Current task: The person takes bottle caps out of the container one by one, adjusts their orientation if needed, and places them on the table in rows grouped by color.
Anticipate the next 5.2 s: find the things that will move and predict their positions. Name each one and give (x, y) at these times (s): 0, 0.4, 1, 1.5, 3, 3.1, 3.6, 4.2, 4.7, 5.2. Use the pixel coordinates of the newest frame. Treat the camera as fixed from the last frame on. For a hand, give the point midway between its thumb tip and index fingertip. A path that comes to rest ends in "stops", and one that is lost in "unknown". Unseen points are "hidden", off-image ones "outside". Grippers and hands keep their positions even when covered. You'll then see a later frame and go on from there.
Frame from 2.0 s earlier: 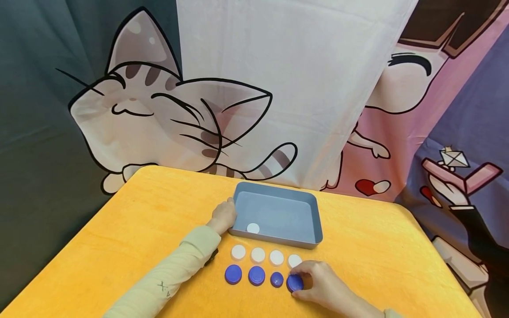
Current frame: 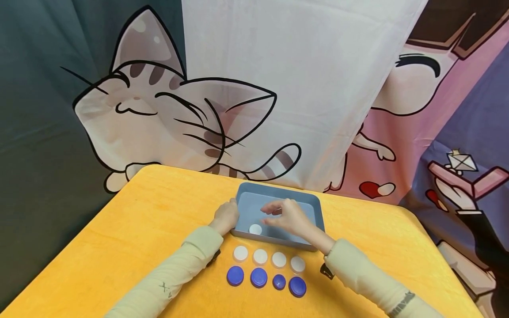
white bottle cap: (255, 230) (255, 230) hidden hidden (254, 229) (254, 229) (254, 229) (259, 223) (265, 219) (288, 218)
right hand: (260, 218) (254, 217) (243, 224) (241, 226) (252, 231) (252, 231) (253, 231) (258, 227) (264, 222) (287, 221)

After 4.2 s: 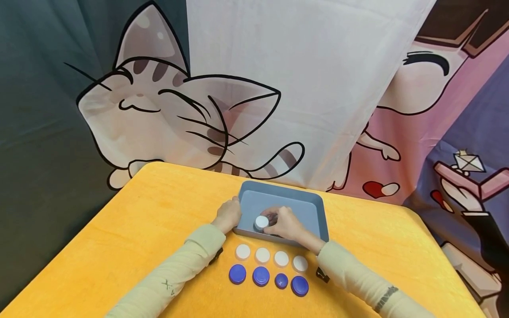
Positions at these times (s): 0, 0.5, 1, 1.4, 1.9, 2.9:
white bottle cap: (262, 222) (268, 218) (291, 217) (303, 229) (313, 244) (328, 265)
right hand: (260, 225) (267, 221) (290, 221) (302, 233) (313, 247) (327, 270)

